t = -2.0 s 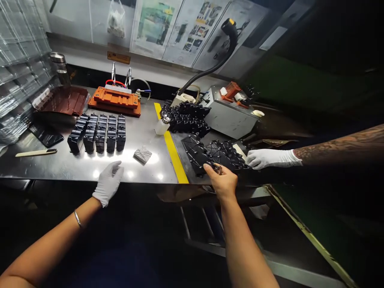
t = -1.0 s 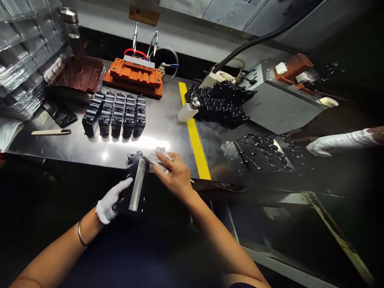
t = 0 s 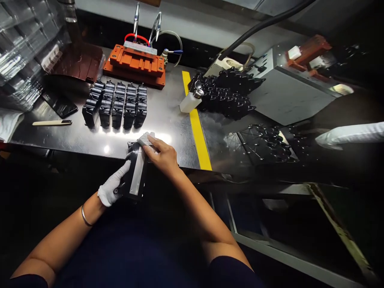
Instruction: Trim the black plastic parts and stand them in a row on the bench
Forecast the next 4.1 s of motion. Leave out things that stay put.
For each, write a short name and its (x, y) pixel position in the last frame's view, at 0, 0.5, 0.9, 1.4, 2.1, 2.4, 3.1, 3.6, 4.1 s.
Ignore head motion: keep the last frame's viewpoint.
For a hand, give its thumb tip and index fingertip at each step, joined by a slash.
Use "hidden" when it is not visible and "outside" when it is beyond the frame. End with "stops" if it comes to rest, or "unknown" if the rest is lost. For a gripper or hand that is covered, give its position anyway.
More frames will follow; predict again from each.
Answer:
black plastic part: (134, 170) (130, 171) (136, 176) (136, 176) (135, 176) (134, 175) (135, 175) (135, 174) (136, 182)
folded gray wiping cloth: (147, 141) (172, 137) stops
slim cream-handled trimming knife: (187, 169) (186, 170) (185, 170) (186, 163) (191, 176) (192, 169) (191, 179) (190, 184) (167, 173)
left hand: (131, 162)/(144, 169) (126, 164)/(133, 166) (136, 178)/(132, 162) (135, 177)/(132, 162) (135, 176)/(131, 162) (134, 175)/(132, 161) (135, 175)/(132, 161) (134, 175)/(131, 161) (136, 186)/(139, 170)
right hand: (141, 156)/(140, 144) (177, 138)/(179, 135) (155, 153)/(155, 157) (150, 151)/(153, 157) (153, 166)/(156, 171) (152, 166)/(155, 170) (153, 166)/(155, 170) (154, 169)/(155, 174) (155, 171)/(157, 173)

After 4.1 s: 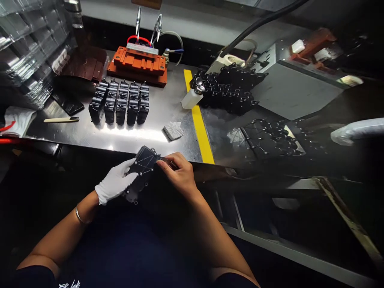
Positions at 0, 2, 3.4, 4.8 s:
black plastic part: (140, 172) (114, 177) (104, 156) (133, 183)
slim cream-handled trimming knife: (170, 164) (158, 178) (163, 187) (166, 174)
left hand: (140, 176)/(142, 161) (121, 181)/(115, 171) (111, 162)/(108, 149) (141, 184)/(138, 173)
right hand: (158, 162)/(160, 164) (148, 176)/(148, 166) (154, 183)/(152, 179) (155, 172)/(152, 170)

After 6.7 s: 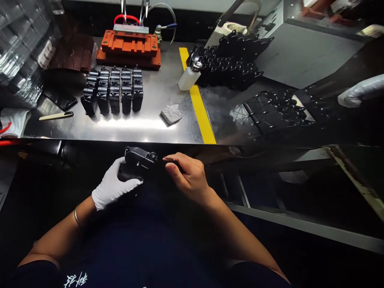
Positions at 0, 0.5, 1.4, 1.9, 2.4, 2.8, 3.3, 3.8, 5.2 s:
black plastic part: (138, 163) (139, 176) (132, 174) (140, 193) (136, 185) (139, 184) (138, 185) (139, 166) (129, 175)
slim cream-handled trimming knife: (174, 162) (183, 172) (165, 171) (175, 173) (162, 184) (158, 184) (169, 193) hidden (159, 174)
left hand: (138, 179)/(131, 162) (138, 188)/(131, 168) (133, 183)/(126, 168) (133, 192)/(137, 178) (133, 191)/(135, 172) (135, 189)/(139, 176) (135, 190)/(139, 173) (114, 180)/(118, 158) (126, 171)/(132, 169)
right hand: (164, 166)/(160, 165) (154, 185)/(170, 182) (167, 174)/(164, 179) (160, 173)/(160, 180) (158, 207)/(164, 188) (153, 205)/(163, 184) (162, 212)/(175, 196) (166, 165)/(161, 175) (155, 176)/(156, 178)

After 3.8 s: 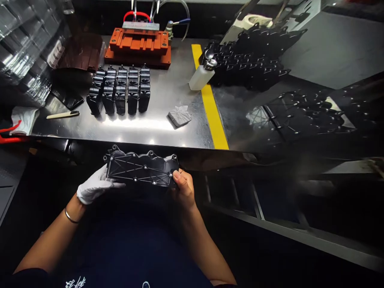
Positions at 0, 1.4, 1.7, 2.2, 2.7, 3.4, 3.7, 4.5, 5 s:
black plastic part: (142, 169) (131, 177) (131, 178) (125, 174) (132, 175) (134, 197) (132, 195) (134, 171) (132, 179)
slim cream-handled trimming knife: hidden (163, 179) (160, 180) (155, 204) (161, 199) (193, 184) (188, 190) (177, 185) (160, 201)
left hand: (115, 182)/(120, 159) (128, 172)/(134, 171) (128, 172)/(133, 171) (128, 190)/(134, 173) (133, 179)/(137, 161) unknown
right hand: (171, 171)/(165, 179) (158, 181)/(159, 183) (155, 181)/(155, 184) (152, 226)/(156, 212) (150, 206)/(167, 205) (174, 197)/(167, 173) (173, 213)/(164, 180) (164, 173)/(162, 177) (150, 226)/(165, 208)

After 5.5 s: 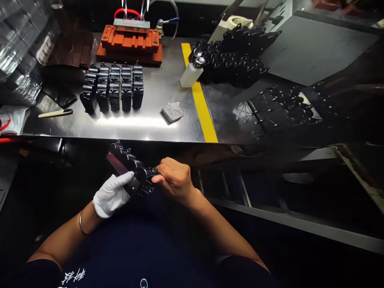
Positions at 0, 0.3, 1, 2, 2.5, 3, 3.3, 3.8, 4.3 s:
black plastic part: (130, 169) (131, 172) (127, 166) (127, 169) (126, 169) (118, 166) (109, 161) (107, 162) (111, 164)
slim cream-handled trimming knife: (157, 172) (179, 160) (163, 161) (153, 172) (154, 170) (152, 175) (150, 177) (149, 175) (150, 168)
left hand: (132, 171)/(138, 160) (128, 170)/(137, 162) (125, 168)/(126, 163) (125, 171)/(129, 166) (128, 171)/(133, 169) (128, 175)/(127, 159) (128, 171)/(119, 151) (131, 175)/(125, 161) (129, 170)/(128, 168)
right hand: (155, 176)/(157, 179) (157, 165)/(161, 170) (164, 159)/(151, 162) (155, 175)/(147, 174) (155, 173)/(146, 173) (156, 165)/(148, 169) (149, 176)/(144, 185) (150, 174)/(147, 185) (153, 171)/(149, 172)

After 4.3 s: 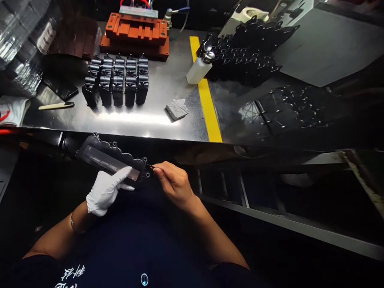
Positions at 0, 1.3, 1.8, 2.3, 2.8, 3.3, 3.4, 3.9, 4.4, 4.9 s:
black plastic part: (113, 160) (132, 170) (136, 174) (135, 186) (139, 199) (140, 195) (140, 195) (140, 193) (141, 196) (141, 196)
slim cream-handled trimming knife: (152, 166) (192, 166) (183, 166) (169, 176) (158, 178) (150, 177) (149, 177) (155, 182) (155, 187) (155, 192)
left hand: (131, 167)/(130, 165) (138, 172)/(141, 176) (135, 169)/(139, 181) (134, 166)/(129, 176) (146, 185)/(139, 191) (140, 176)/(134, 182) (140, 176)/(134, 183) (141, 173)/(133, 181) (144, 177)/(136, 184) (144, 178)/(137, 184)
right hand: (155, 169)/(151, 170) (148, 192)/(168, 187) (150, 196)/(146, 182) (153, 174)/(147, 172) (149, 176)/(147, 178) (151, 177)/(155, 190) (152, 177)/(157, 191) (158, 181)/(157, 193) (157, 188)/(167, 202) (147, 209)/(164, 200)

